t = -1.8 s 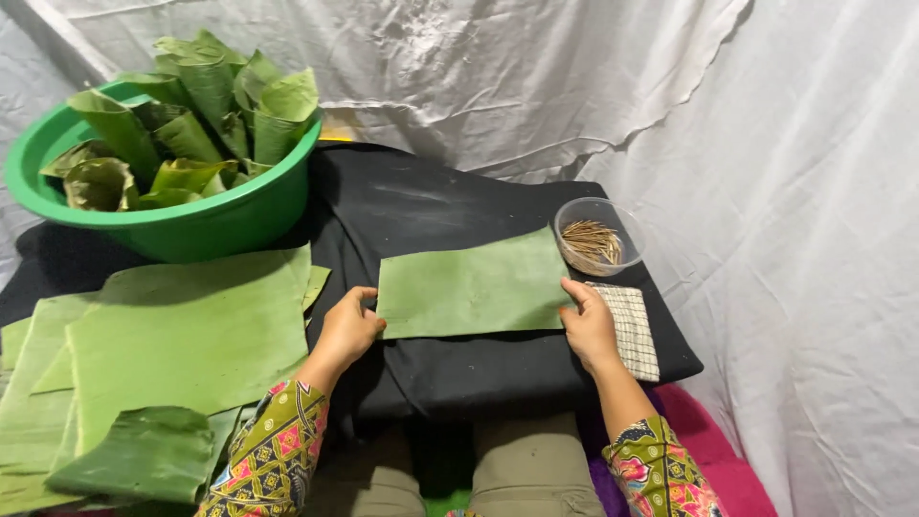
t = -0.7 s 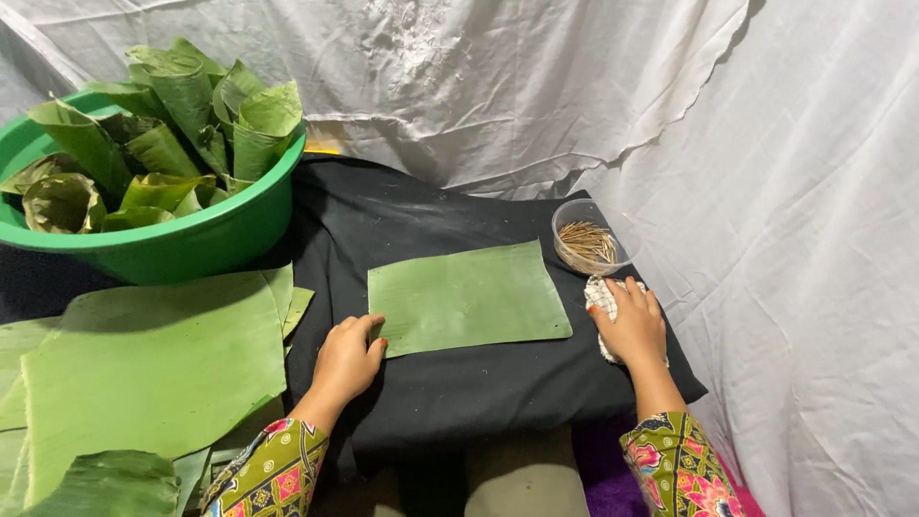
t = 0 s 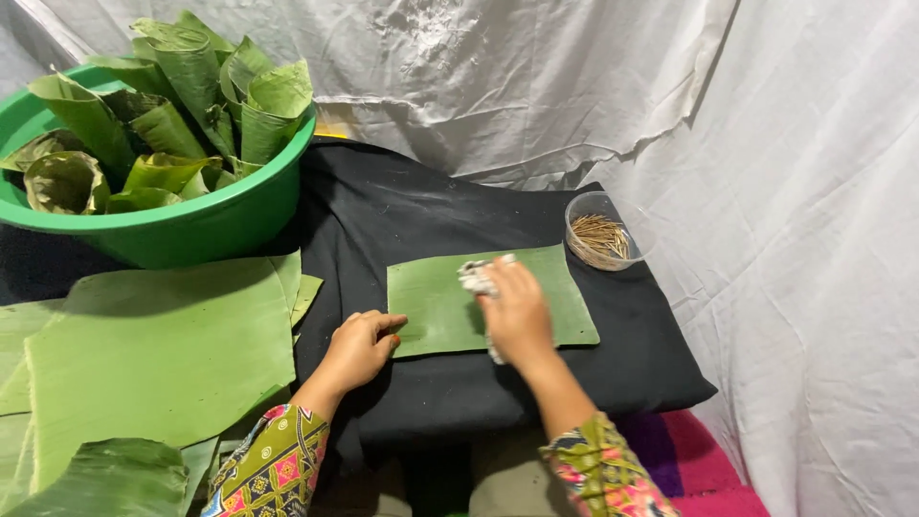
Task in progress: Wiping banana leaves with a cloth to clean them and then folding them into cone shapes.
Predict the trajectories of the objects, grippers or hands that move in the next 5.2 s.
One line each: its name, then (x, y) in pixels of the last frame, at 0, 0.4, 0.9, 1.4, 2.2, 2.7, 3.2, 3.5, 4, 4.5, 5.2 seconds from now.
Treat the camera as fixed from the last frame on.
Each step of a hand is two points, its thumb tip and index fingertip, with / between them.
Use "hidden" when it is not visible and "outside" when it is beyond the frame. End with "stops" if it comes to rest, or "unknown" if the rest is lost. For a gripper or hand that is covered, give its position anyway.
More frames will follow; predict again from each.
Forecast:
white checkered cloth: (492, 299) (466, 315) (560, 307) (490, 301) (507, 294) (526, 285) (440, 292) (463, 290) (532, 281) (435, 298) (504, 302)
left hand: (393, 341)/(403, 323) (407, 350)/(402, 314) (408, 350)/(401, 309) (407, 353)/(392, 309) stops
right hand: (477, 298)/(483, 271) (448, 326)/(451, 289) (539, 305)/(552, 276) (466, 306)/(478, 274) (489, 296)/(499, 265) (502, 283)/(518, 256) (413, 298)/(425, 266) (444, 295)/(453, 263) (513, 279)/(528, 252) (413, 304)/(422, 272) (485, 307)/(495, 273)

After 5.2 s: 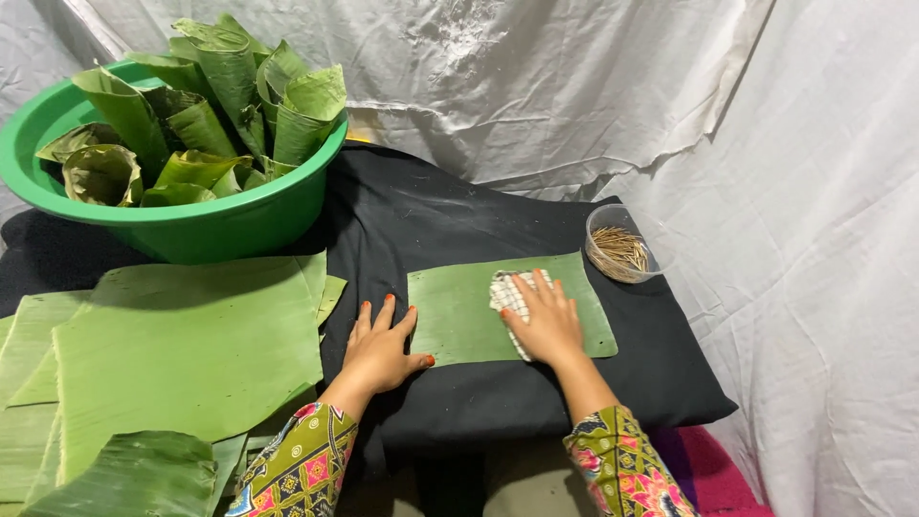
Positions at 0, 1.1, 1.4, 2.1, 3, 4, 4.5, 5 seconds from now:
white checkered cloth: (524, 309) (460, 318) (498, 315) (521, 305) (546, 287) (474, 311) (565, 310) (493, 313)
right hand: (504, 313)/(515, 279) (439, 326)/(449, 288) (480, 322)/(489, 286) (496, 304)/(515, 276) (522, 285)/(540, 259) (459, 326)/(461, 286) (538, 311)/(556, 281) (470, 319)/(486, 284)

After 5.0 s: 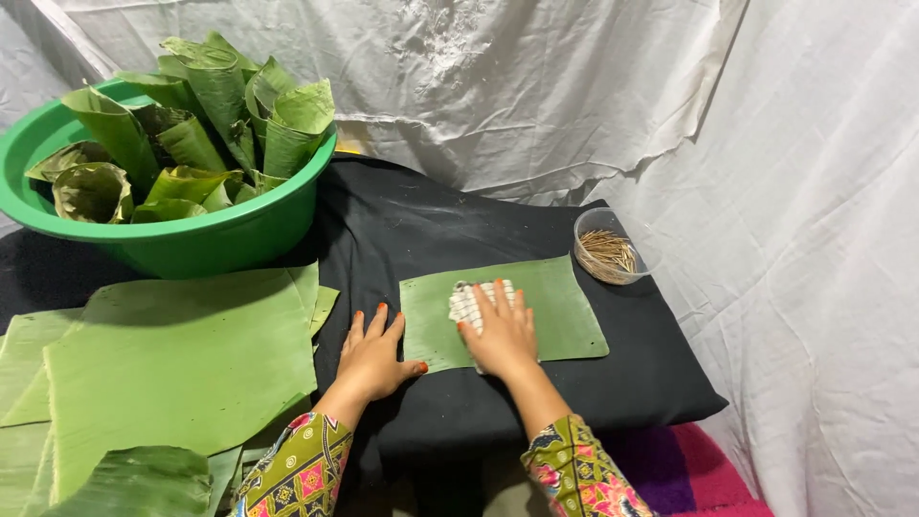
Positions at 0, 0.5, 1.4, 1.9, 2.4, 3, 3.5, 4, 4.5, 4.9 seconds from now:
white checkered cloth: (485, 319) (479, 316) (501, 301) (493, 312) (493, 312) (519, 309) (510, 307) (428, 313) (468, 311) (512, 318)
left hand: (422, 367)/(398, 319) (420, 367)/(398, 319) (422, 367)/(400, 319) (421, 369)/(398, 320) (421, 367)/(397, 311) (547, 324)/(519, 292) (552, 319)/(531, 288) (469, 324)/(450, 294) (513, 324)/(492, 293) (555, 338)/(539, 304)
right hand: (463, 326)/(478, 290) (465, 325)/(469, 289) (478, 304)/(496, 274) (558, 309)/(566, 290) (569, 318)/(574, 296) (567, 322)/(569, 298) stops

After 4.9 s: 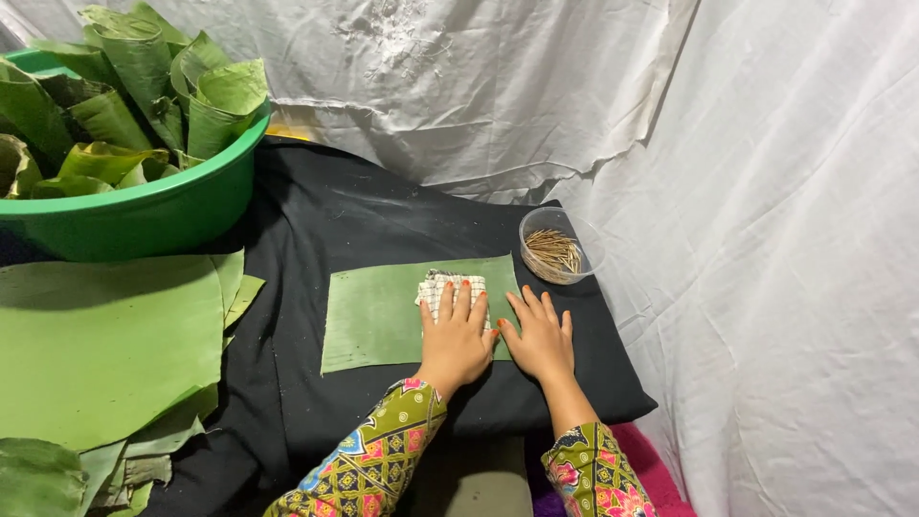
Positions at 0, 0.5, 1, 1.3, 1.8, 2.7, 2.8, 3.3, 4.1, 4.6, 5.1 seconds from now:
white checkered cloth: (454, 310) (393, 309) (374, 306) (426, 304) (428, 302) (385, 300) (407, 301) (443, 299) (360, 297) (421, 294) (418, 295)
left hand: (492, 332)/(480, 297) (432, 323)/(418, 292) (420, 317)/(400, 288) (470, 318)/(452, 286) (466, 321)/(454, 288) (431, 307)/(412, 279) (452, 313)/(433, 281) (481, 321)/(468, 287) (402, 307)/(387, 277) (462, 309)/(448, 277) (457, 308)/(444, 277)

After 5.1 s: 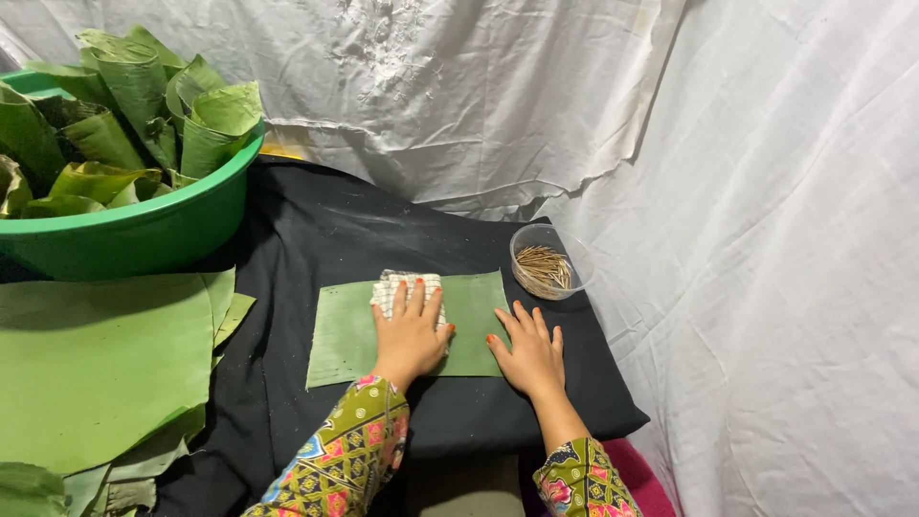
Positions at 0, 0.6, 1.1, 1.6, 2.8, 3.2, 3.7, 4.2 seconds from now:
white checkered cloth: (409, 312) (371, 309) (437, 319) (394, 324) (255, 311) stops
left hand: (448, 325)/(436, 294) (416, 317)/(398, 288) (477, 339)/(468, 309) (440, 347)/(429, 311) (339, 375)/(331, 336) (326, 378)/(327, 339) (329, 376)/(317, 338) (333, 355)/(335, 329)

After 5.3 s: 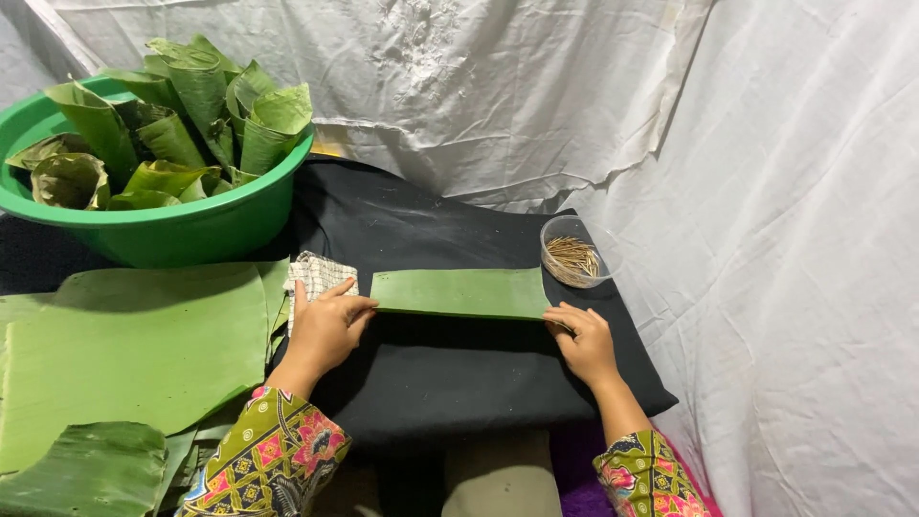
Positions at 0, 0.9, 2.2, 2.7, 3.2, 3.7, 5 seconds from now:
rectangular banana leaf piece: (459, 293) (470, 302) (444, 306) (443, 298) stops
white checkered cloth: (322, 294) (322, 294) (315, 305) (322, 298) (334, 276) (437, 298) (389, 297)
left hand: (370, 313)/(375, 308) (357, 255)/(362, 250) (336, 295)/(315, 260) (333, 288)/(310, 245) (328, 255)/(312, 220) (449, 298)/(432, 263) (418, 299)/(406, 274)
right hand: (549, 322)/(542, 318) (578, 271)/(574, 270) (512, 297)/(516, 276) (506, 310)/(514, 285) (505, 312)/(514, 288) (504, 312)/(512, 288) (512, 312)/(512, 289)

